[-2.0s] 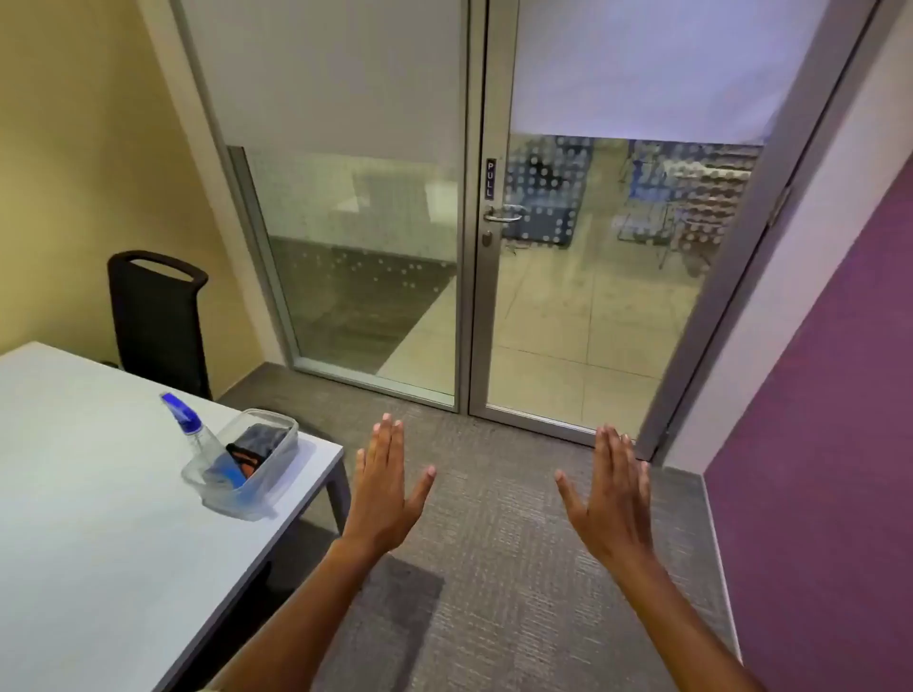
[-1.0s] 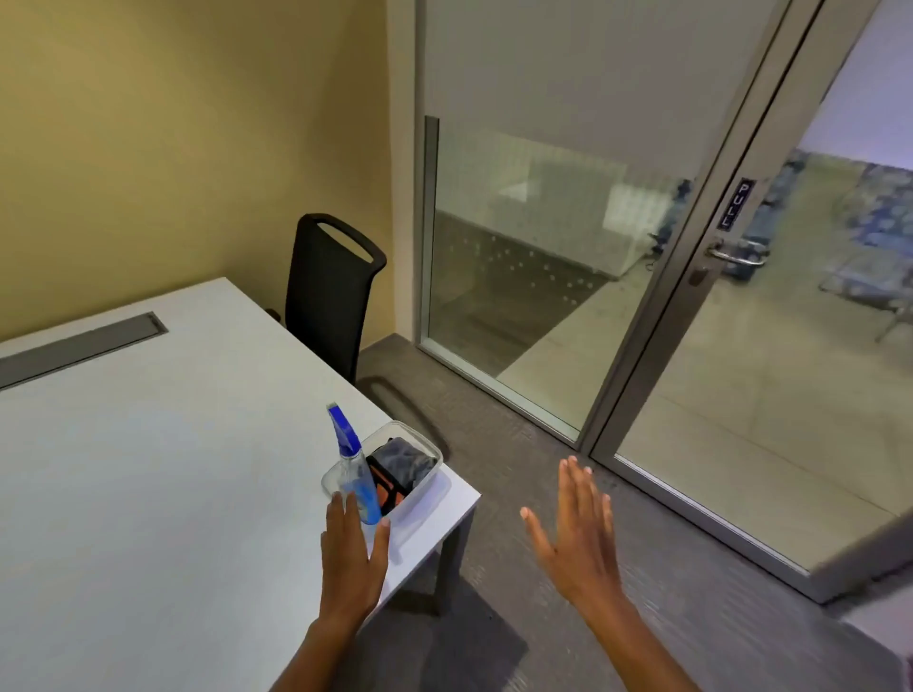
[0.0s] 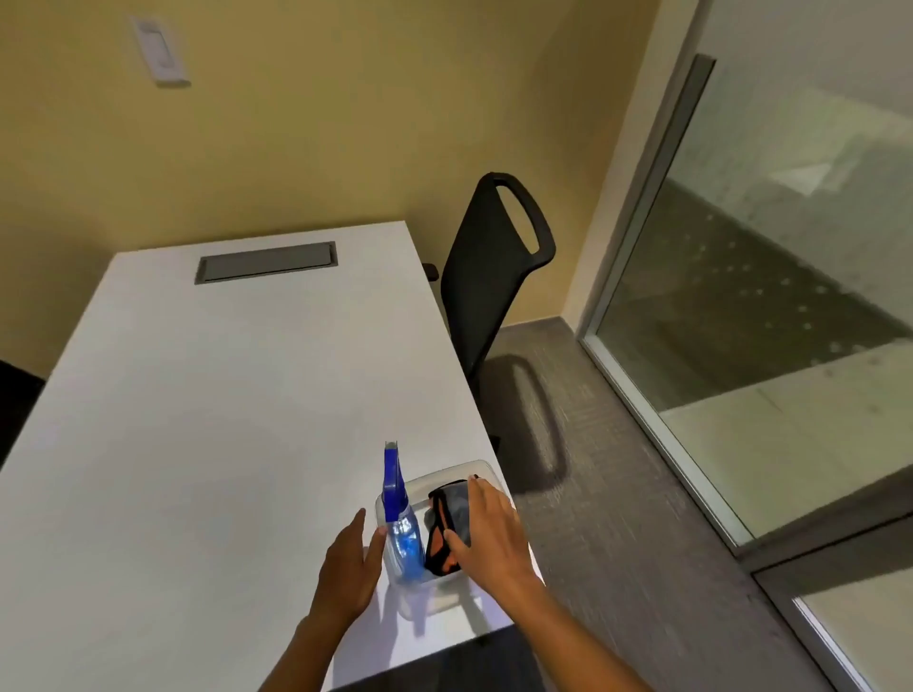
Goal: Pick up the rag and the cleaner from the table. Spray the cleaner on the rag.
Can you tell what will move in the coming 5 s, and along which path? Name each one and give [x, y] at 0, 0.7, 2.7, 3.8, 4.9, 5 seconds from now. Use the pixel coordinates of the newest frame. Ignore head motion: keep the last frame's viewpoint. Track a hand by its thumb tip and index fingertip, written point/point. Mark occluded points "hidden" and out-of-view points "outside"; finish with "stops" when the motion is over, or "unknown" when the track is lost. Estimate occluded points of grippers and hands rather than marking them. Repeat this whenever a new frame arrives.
gray and orange rag: [449, 519] [455, 522] [527, 567] [532, 574] [523, 577] [513, 580]
left hand: [380, 530]/[363, 511] [385, 534]/[381, 524] [487, 558]/[520, 570] [503, 533]/[554, 554] [492, 545]/[526, 560] [483, 541]/[515, 556]
right hand: [443, 526]/[474, 472] [440, 534]/[465, 496] [588, 540]/[554, 523] [547, 545]/[565, 558] [551, 555]/[579, 536] [547, 536]/[571, 512]

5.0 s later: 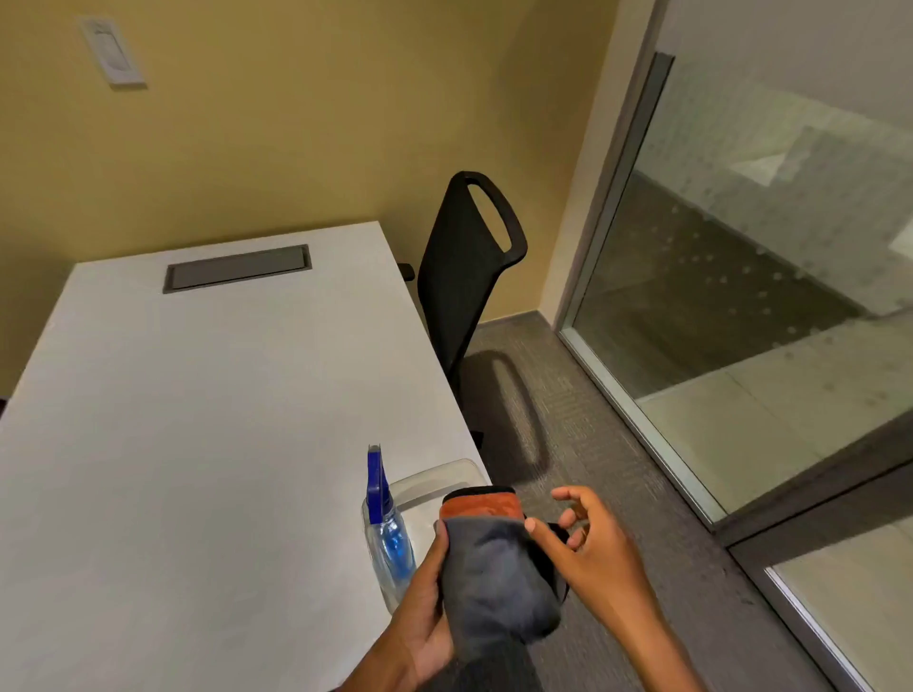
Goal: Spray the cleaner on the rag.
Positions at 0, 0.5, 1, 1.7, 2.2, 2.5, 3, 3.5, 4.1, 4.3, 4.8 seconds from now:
gray and orange rag: [496, 571] [483, 584] [463, 603] [447, 544] [464, 499] [473, 494] [470, 491] [443, 487] [404, 482] [380, 478] [333, 481]
blue spray cleaner bottle: [387, 525] [387, 525] [391, 513] [525, 410] [540, 574] [539, 579] [540, 581] [505, 564] [508, 554] [486, 510] [458, 477]
left hand: [466, 536]/[498, 548] [426, 548]/[466, 559] [423, 554]/[451, 556] [403, 504]/[444, 512] [415, 466]/[450, 475] [422, 466]/[465, 472] [425, 456]/[470, 464] [395, 457]/[444, 460] [352, 454]/[404, 454] [327, 454]/[379, 451] [275, 460]/[329, 453]
right hand: [528, 526]/[550, 502] [356, 538]/[395, 453] [366, 499]/[381, 480] [512, 326]/[491, 344] [489, 552]/[510, 553] [494, 564]/[505, 550] [493, 574]/[503, 543] [456, 559]/[470, 556] [470, 510]/[474, 486] [455, 466]/[467, 436] [434, 431]/[451, 416]

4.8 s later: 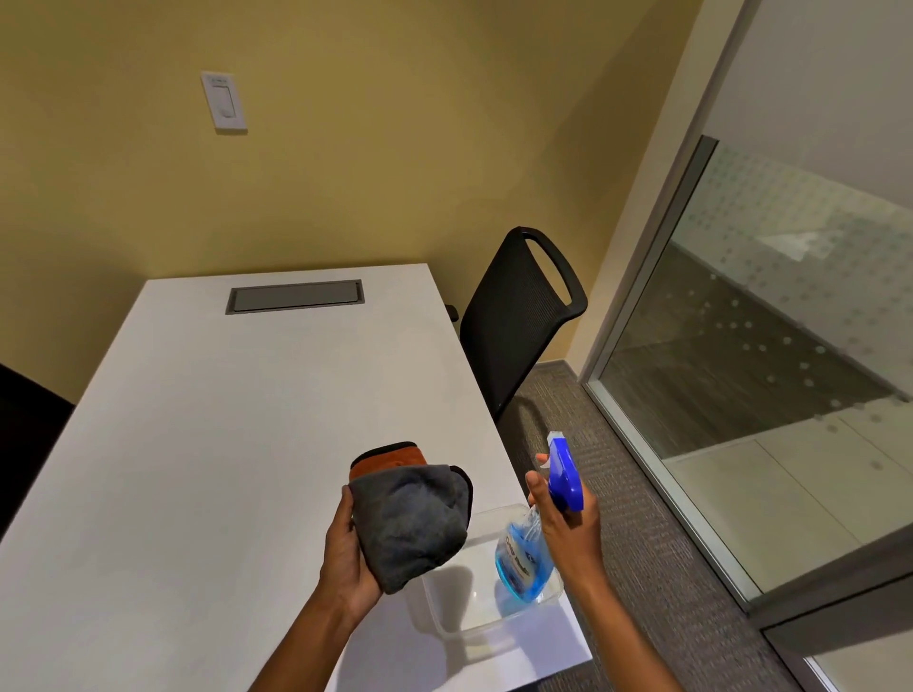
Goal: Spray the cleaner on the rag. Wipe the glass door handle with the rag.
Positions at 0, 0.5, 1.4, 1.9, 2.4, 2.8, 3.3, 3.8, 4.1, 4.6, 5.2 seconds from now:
gray and orange rag: [409, 514] [381, 524] [415, 562] [562, 674] outside outside outside outside outside outside outside
blue spray cleaner bottle: [541, 522] [520, 536] [524, 534] [524, 534] [524, 534] [524, 534] hidden hidden hidden hidden hidden
left hand: [359, 487]/[405, 485] [330, 497]/[377, 497] [358, 522]/[409, 536] unknown
right hand: [527, 473]/[538, 460] [508, 495]/[525, 479] [523, 575]/[564, 577] unknown

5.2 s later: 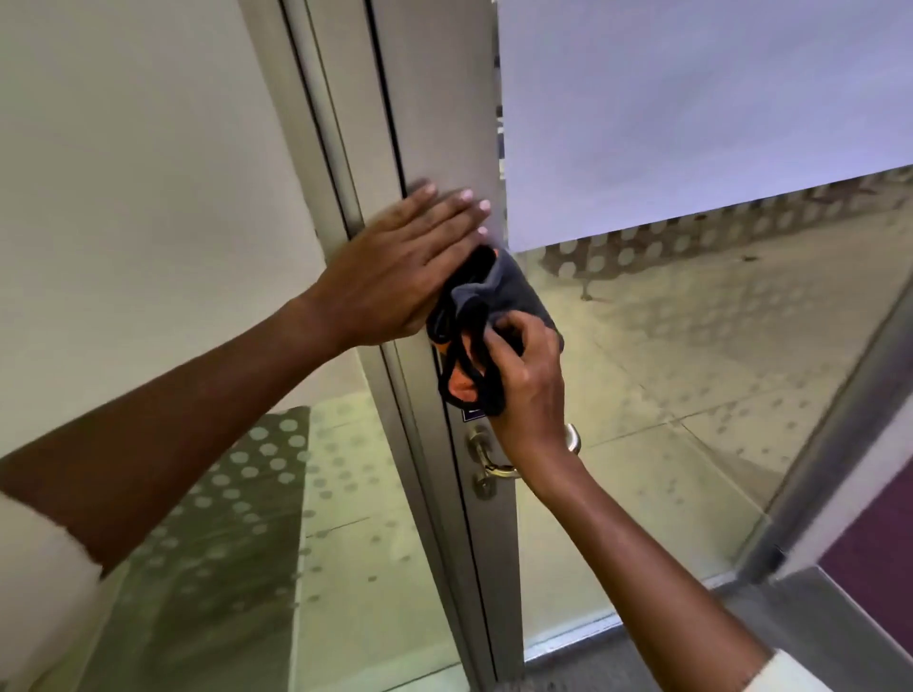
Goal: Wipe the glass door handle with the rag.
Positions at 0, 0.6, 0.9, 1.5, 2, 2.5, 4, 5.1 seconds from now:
gray and orange rag: [482, 321] [485, 421] [478, 345] [480, 404] [479, 398] [478, 450] [549, 474] [534, 475]
left hand: [451, 273]/[478, 222] [464, 262]/[482, 211] [476, 284]/[481, 210] [479, 288]/[481, 205] [479, 289]/[481, 208] [479, 293]/[480, 208] [475, 283]/[479, 205] [474, 286]/[479, 207]
right hand: [478, 372]/[477, 328] [484, 450]/[483, 418] [480, 373]/[480, 341] [482, 430]/[480, 395] [484, 435]/[482, 391] [489, 482]/[469, 442] [557, 487]/[526, 449] [543, 506]/[513, 463]

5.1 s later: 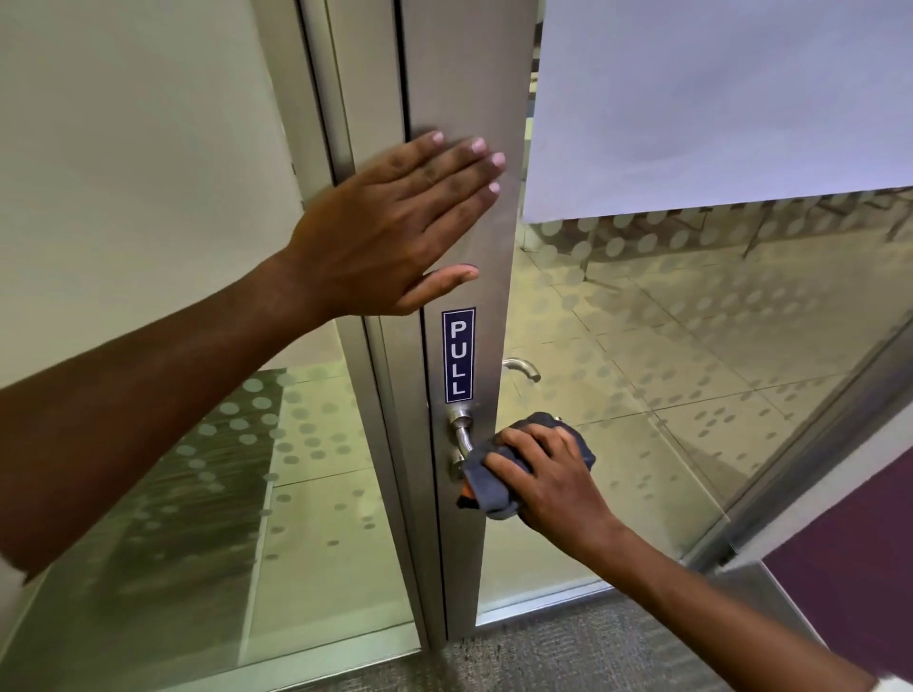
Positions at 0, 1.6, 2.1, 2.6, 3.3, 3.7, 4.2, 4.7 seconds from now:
gray and orange rag: [514, 465] [491, 462] [483, 429] [704, 427] [459, 466] [501, 469] [491, 470] [530, 464]
right hand: [519, 498]/[493, 452] [503, 443]/[517, 471] [474, 414]/[459, 412] [713, 398]/[719, 388] [430, 479]/[443, 432] [462, 496]/[473, 448] [458, 512]/[465, 445] [501, 500]/[505, 440]

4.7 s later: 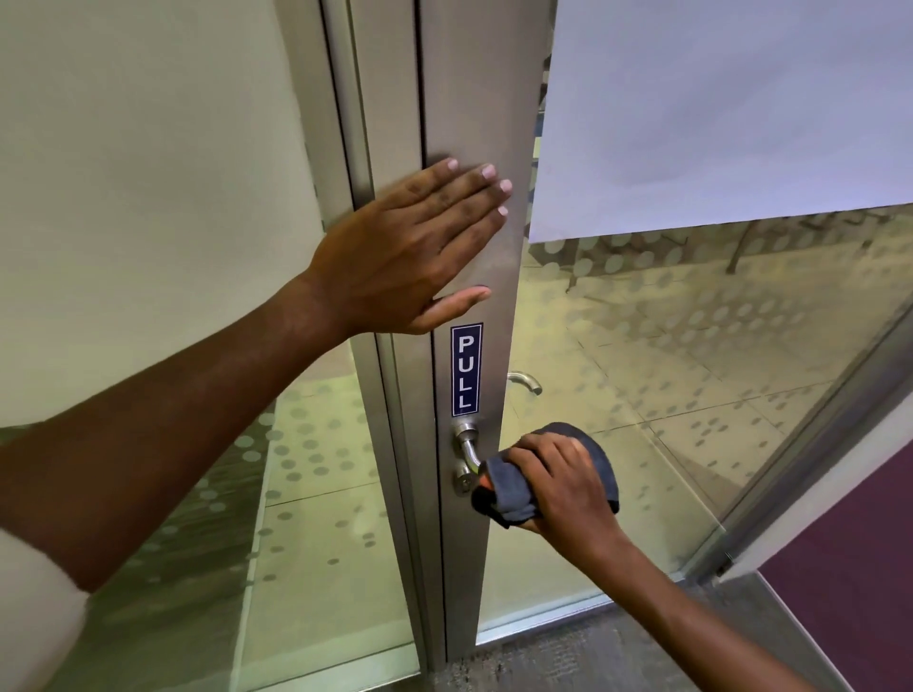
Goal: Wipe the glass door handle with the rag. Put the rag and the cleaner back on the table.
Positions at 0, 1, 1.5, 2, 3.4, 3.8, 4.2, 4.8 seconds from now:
gray and orange rag: [536, 477] [535, 470] [558, 480] [676, 449] outside outside outside hidden
left hand: [491, 278]/[500, 186] [492, 282]/[501, 189] [482, 287]/[499, 192] [501, 297]/[502, 208] outside outside unknown
right hand: [508, 513]/[511, 452] [560, 443]/[521, 435] [568, 456]/[549, 451] [691, 422]/[672, 416] outside outside unknown

